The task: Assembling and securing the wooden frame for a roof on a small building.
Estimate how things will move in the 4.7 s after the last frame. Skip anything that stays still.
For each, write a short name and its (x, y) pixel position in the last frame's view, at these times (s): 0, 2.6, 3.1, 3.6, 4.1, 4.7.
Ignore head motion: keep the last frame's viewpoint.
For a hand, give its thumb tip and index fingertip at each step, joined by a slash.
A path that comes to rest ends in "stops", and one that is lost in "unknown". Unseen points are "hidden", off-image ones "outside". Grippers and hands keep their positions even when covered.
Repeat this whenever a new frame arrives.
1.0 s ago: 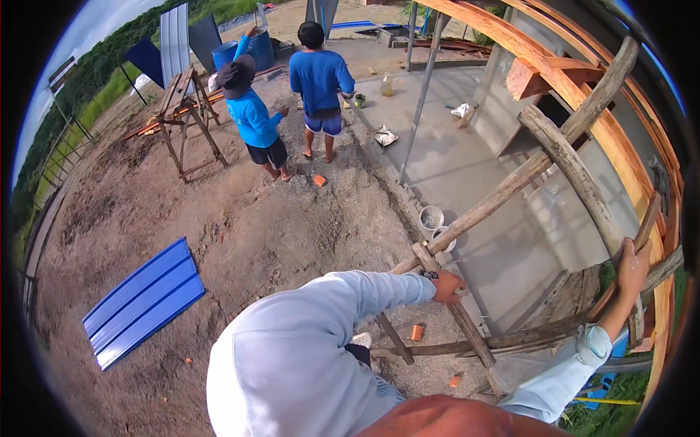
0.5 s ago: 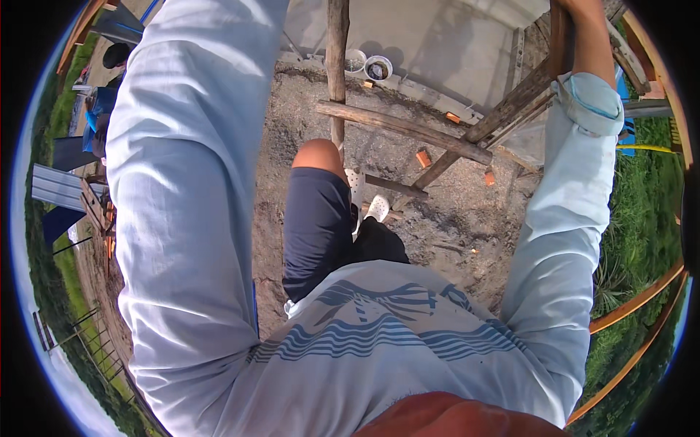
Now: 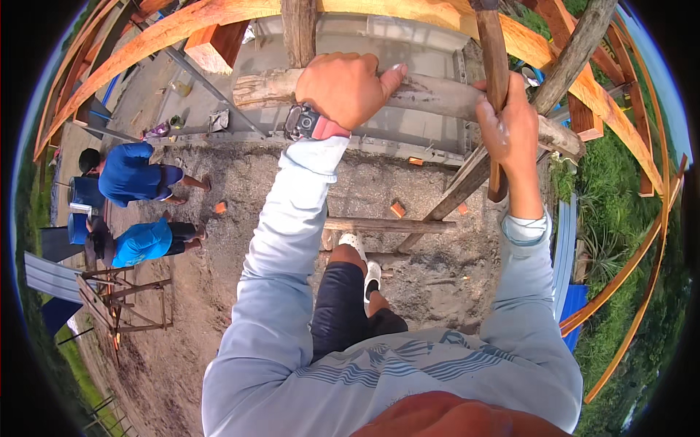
claw hammer with wooden handle: (495, 82) hidden hidden hidden hidden (656, 160)

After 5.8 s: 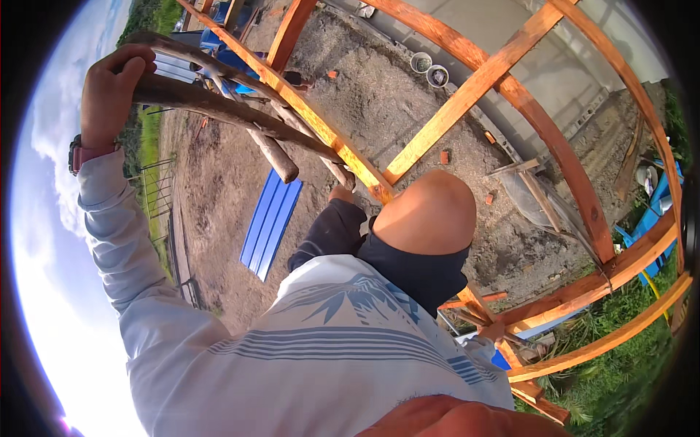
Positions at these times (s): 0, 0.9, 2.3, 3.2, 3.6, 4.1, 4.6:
claw hammer with wooden handle: (481, 326) (481, 325) (497, 319) (574, 158) (567, 148) stops
long reddish timber plank: (618, 63) (618, 63) (618, 63) (618, 63) (618, 63) outside outside
left hand: (138, 62)/(149, 58) (143, 58)/(150, 58) (426, 11)/outside (500, 86)/(490, 64) (497, 91)/(488, 70) (513, 101)/(502, 79) (508, 103)/(496, 80)
right hand: (480, 321)/(493, 320) (481, 323)/(494, 320) (485, 303)/(491, 317) (566, 187)/(576, 179) (542, 187)/(550, 180) (626, 103)/(630, 80) (621, 100)/(620, 82)

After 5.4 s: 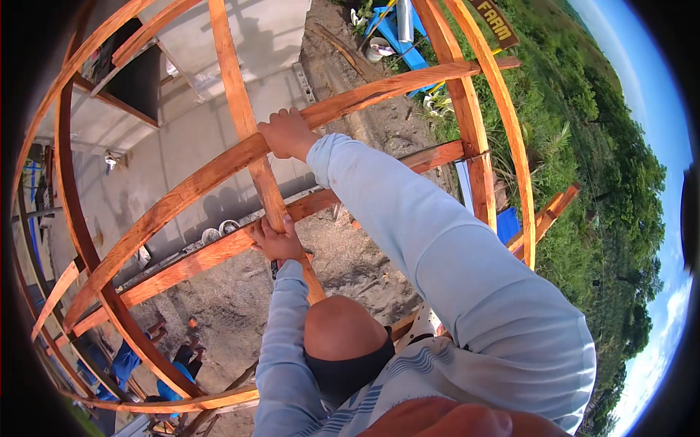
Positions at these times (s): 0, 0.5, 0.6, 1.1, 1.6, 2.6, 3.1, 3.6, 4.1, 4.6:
long light orange timber plank: (506, 115) (506, 115) (506, 115) (506, 115) (506, 115) (506, 115) (506, 115) (506, 115) (532, 148) (509, 101)
long reddish timber plank: (241, 155) (264, 132) stops
left hand: (287, 217)/(264, 216) (272, 208)/(252, 208) (268, 206)/(248, 208) (239, 204)/(224, 213) (258, 224)/(224, 215) (593, 396)/(607, 369) (326, 222)/(316, 217) (300, 188)/(287, 186) (253, 224)/(246, 222) (275, 236)/(263, 235)
right hand: (278, 143)/(270, 134) (331, 169)/(322, 153) (398, 196)/(388, 176) (471, 275)/(473, 267) (437, 270)/(463, 273) (419, 283)/(436, 282) (439, 268)/(452, 266) (444, 270)/(453, 269) (503, 207)/(514, 193) (500, 206)/(507, 197)

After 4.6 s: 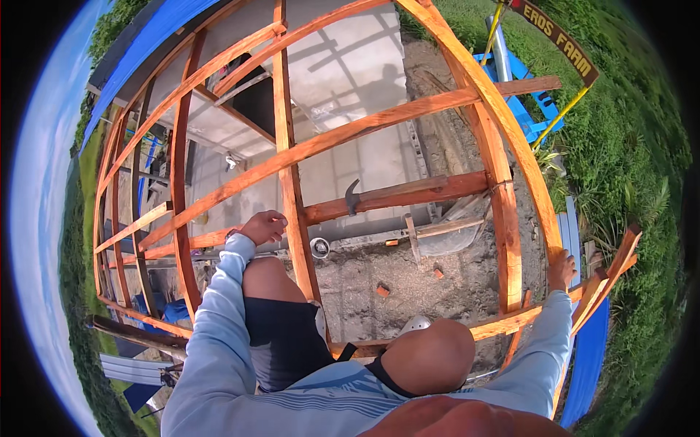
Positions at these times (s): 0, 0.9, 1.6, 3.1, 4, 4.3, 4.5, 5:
long light orange timber plank: (501, 111) (406, 116) (406, 55) (392, 34) (392, 29) (363, 4) outside outside
left hand: (286, 222)/(284, 223) (465, 226)/(466, 223) (445, 117)/(450, 106) (462, 119)/(490, 121) (407, 53)/(441, 55) (396, 54)/(445, 45) (397, 66)/(435, 63) (325, 163)/(308, 140)
right hand: (556, 265)/(566, 255) (490, 396)/(505, 387) (540, 335)/(558, 316) (509, 400)/(538, 393) (404, 253)/(496, 186) (439, 115)/(473, 73) (396, 40)/outside (512, 300)/(526, 274)

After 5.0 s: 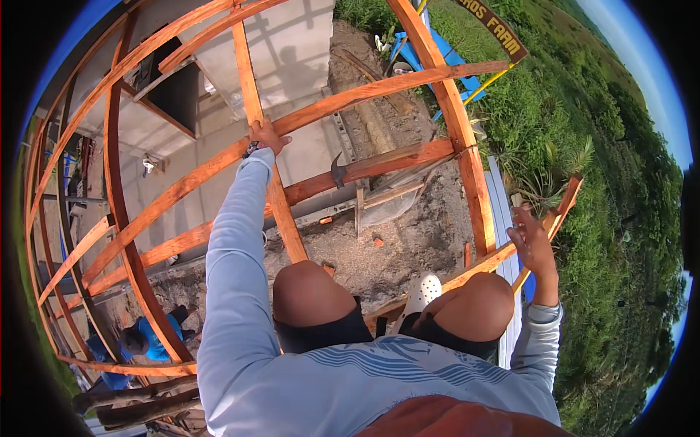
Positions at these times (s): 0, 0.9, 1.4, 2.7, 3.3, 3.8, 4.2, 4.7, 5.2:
long reddish timber plank: (276, 129) (301, 205) (320, 200) (385, 175) (364, 187) (412, 180) (471, 169) (494, 199) (514, 173)
left hand: (294, 137)/(272, 114) (360, 190)/(356, 180) (289, 234)/(288, 196) (131, 247)/(124, 250) (191, 244)/(196, 185) (333, 211)/(392, 141) (451, 265)/(478, 250) (335, 231)/(334, 215) (338, 228)/(336, 214)
right hand: (513, 237)/(518, 216) (432, 184)/(418, 156) (349, 195)/(341, 187) (443, 170)/(446, 157) (425, 185)/(429, 169) (434, 193)/(450, 168) (474, 179)/(487, 164) (486, 200)/(497, 196) (499, 172)/(513, 170)

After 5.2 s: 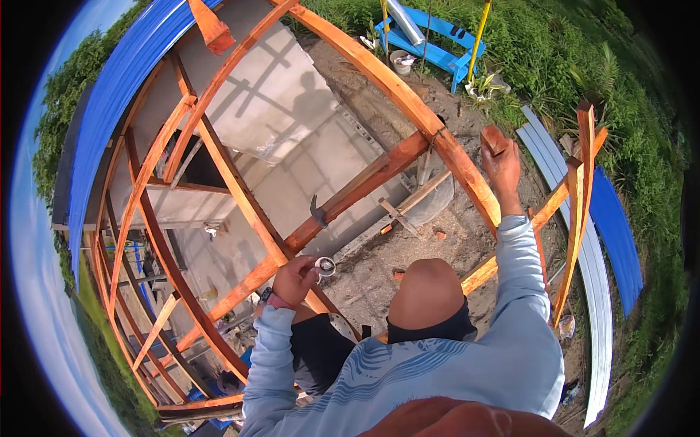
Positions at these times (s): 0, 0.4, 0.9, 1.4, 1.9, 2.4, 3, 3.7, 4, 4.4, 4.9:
long reddish timber plank: (494, 142) (270, 194) stops
left hand: (318, 269)/(315, 257) (264, 280)/(258, 271) (381, 334)/(384, 308) outside outside/(441, 432) (205, 420)/(199, 412) (218, 411)/(209, 390) outside outside (215, 380)/(208, 388) (163, 403)/(158, 399)
right hand: (485, 144)/(501, 134) (395, 125)/(399, 100) (486, 214)/(488, 197) (419, 237)/(409, 222) (426, 217)/(418, 202) (424, 218)/(418, 202) (418, 218)/(413, 203) (417, 218)/(412, 203) (423, 205)/(416, 191) (417, 201)/(411, 189) (405, 223)/(402, 210)

